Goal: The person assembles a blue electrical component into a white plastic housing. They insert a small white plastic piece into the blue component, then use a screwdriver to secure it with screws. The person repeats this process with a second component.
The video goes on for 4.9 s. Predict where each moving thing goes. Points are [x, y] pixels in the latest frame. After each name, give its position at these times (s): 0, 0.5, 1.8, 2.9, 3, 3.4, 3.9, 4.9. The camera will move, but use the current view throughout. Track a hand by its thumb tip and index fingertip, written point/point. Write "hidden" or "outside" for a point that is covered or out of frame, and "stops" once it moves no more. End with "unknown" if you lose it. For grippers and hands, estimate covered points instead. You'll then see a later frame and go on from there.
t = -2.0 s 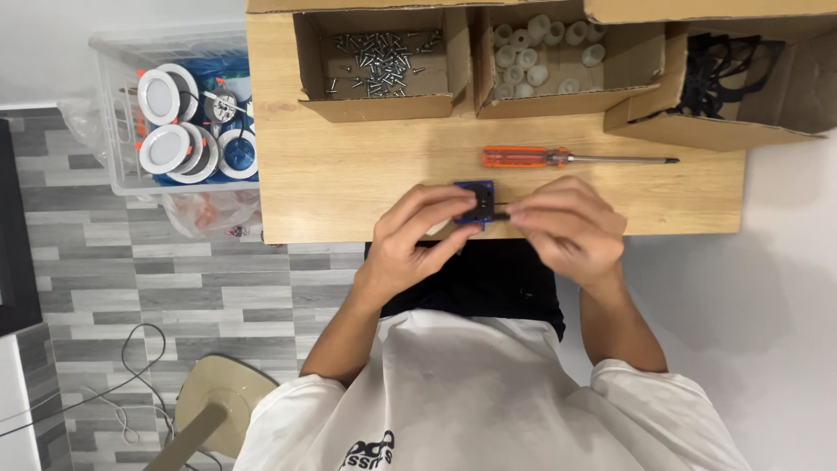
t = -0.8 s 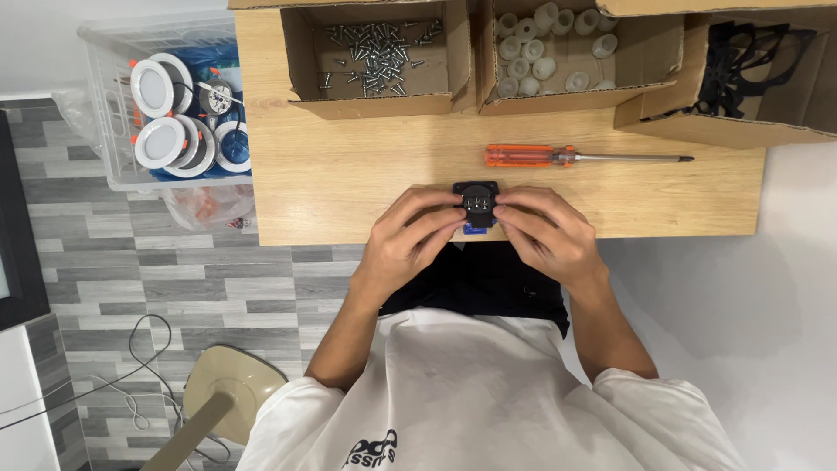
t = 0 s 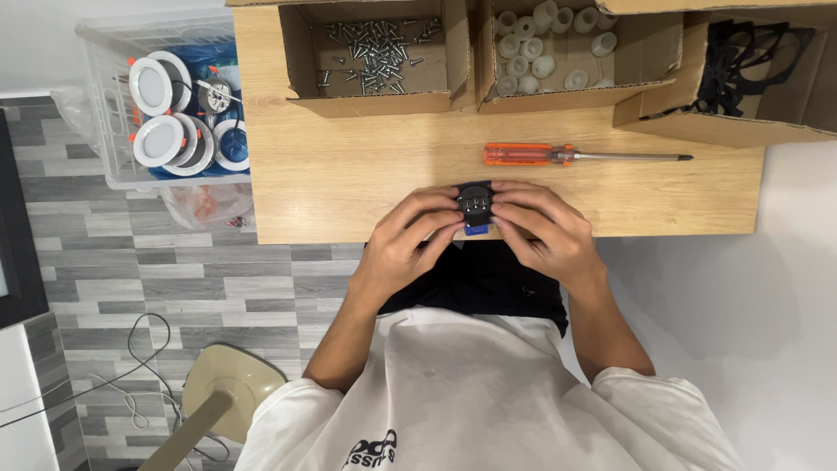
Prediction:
left hand: [464, 222]/[466, 217] [459, 223]/[464, 224] [477, 241]/[465, 226] [487, 240]/[453, 185] [487, 239]/[452, 184] [487, 240]/[452, 190] [487, 241]/[450, 194] [491, 249]/[454, 199]
right hand: [492, 208]/[488, 207] [494, 214]/[487, 221] [494, 223]/[489, 219] [490, 233]/[482, 231] [490, 233]/[484, 230] [496, 226]/[488, 231] [503, 221]/[490, 237] [486, 240]/[489, 228]

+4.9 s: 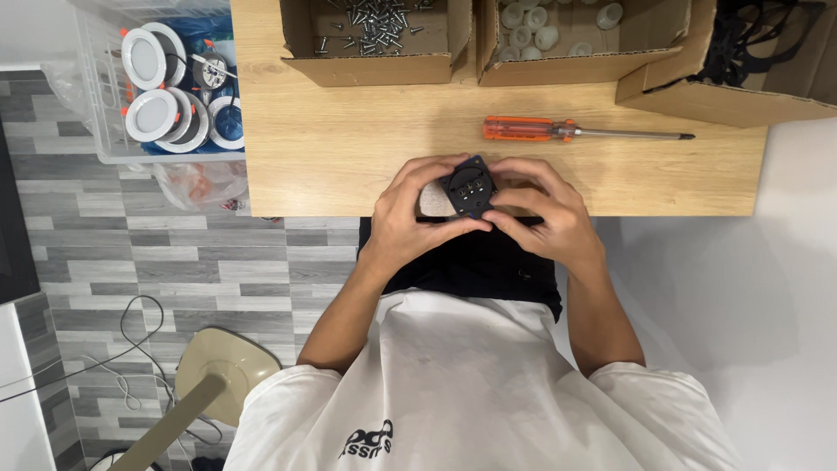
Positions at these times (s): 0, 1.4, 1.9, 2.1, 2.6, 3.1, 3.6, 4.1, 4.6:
blue and black socket component: [468, 187] [461, 179] [459, 185] [454, 183] [420, 187] [398, 178] [457, 197] [482, 195] [480, 192]
black rubber gasket: [468, 187] [461, 179] [461, 183] [456, 182] [420, 187] [398, 178] hidden hidden hidden
white plastic housing: hidden hidden hidden [790, 20] [516, 197] [485, 195] [489, 190] [483, 191] [480, 191]
left hand: [490, 219]/[454, 166] [481, 211]/[446, 154] [477, 209]/[451, 159] [471, 207]/[444, 154] [445, 223]/[402, 155] [376, 201]/[374, 153] [470, 233]/[451, 178] [489, 223]/[483, 177] [488, 220]/[485, 178]

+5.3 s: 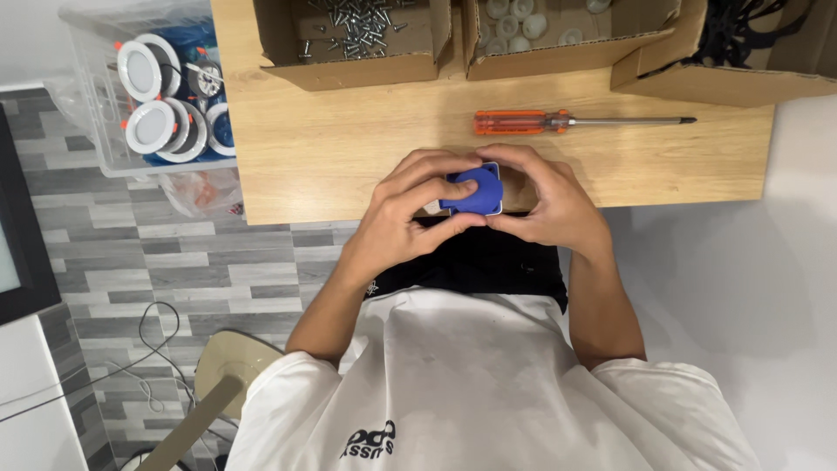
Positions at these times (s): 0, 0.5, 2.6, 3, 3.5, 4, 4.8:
blue and black socket component: [472, 190] [470, 186] [477, 188] [508, 172] stops
white plastic housing: [473, 191] [470, 187] [475, 192] [486, 185] stops
small white plastic plug: hidden hidden hidden [428, 168] [445, 189] stops
right hand: [484, 219]/[484, 148] [472, 207]/[473, 178] [476, 219]/[491, 174] [499, 211]/[523, 153] [496, 203]/[528, 144] [491, 204]/[521, 148] [490, 205]/[520, 148]

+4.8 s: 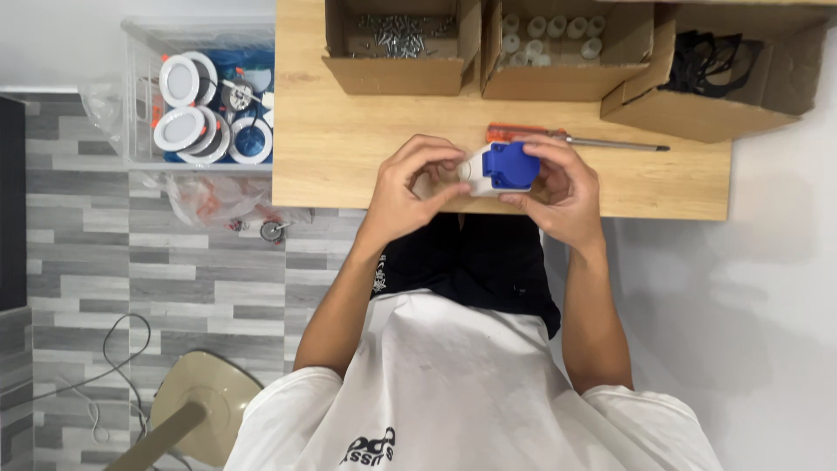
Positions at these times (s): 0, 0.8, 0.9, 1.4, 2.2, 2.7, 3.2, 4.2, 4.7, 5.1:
blue and black socket component: [511, 166] [502, 174] [502, 170] [504, 169] [494, 163] stops
orange-handled screwdriver: [565, 140] [565, 140] [565, 140] [565, 140] [565, 140] [562, 132] [624, 98] [600, 79] [602, 140] [596, 156]
small metal screw: hidden hidden hidden hidden hidden hidden hidden [412, 56] [420, 135] [418, 148]
left hand: [472, 188]/[467, 155] [469, 188]/[471, 167] [469, 181]/[470, 158] [479, 179]/[480, 157] [489, 189]/[484, 137] [486, 188]/[479, 137] [482, 188]/[475, 141] [441, 163]/[431, 122] [428, 144]/[428, 126] [424, 153]/[426, 141]
right hand: [496, 196]/[525, 145] [495, 202]/[519, 152] [495, 197]/[519, 150] [504, 190]/[523, 144] [534, 158]/[540, 125] [534, 132]/[530, 99] [650, 84]/[677, 78] [638, 69]/[727, 33] [657, 134]/[732, 98] [650, 151]/[731, 117]

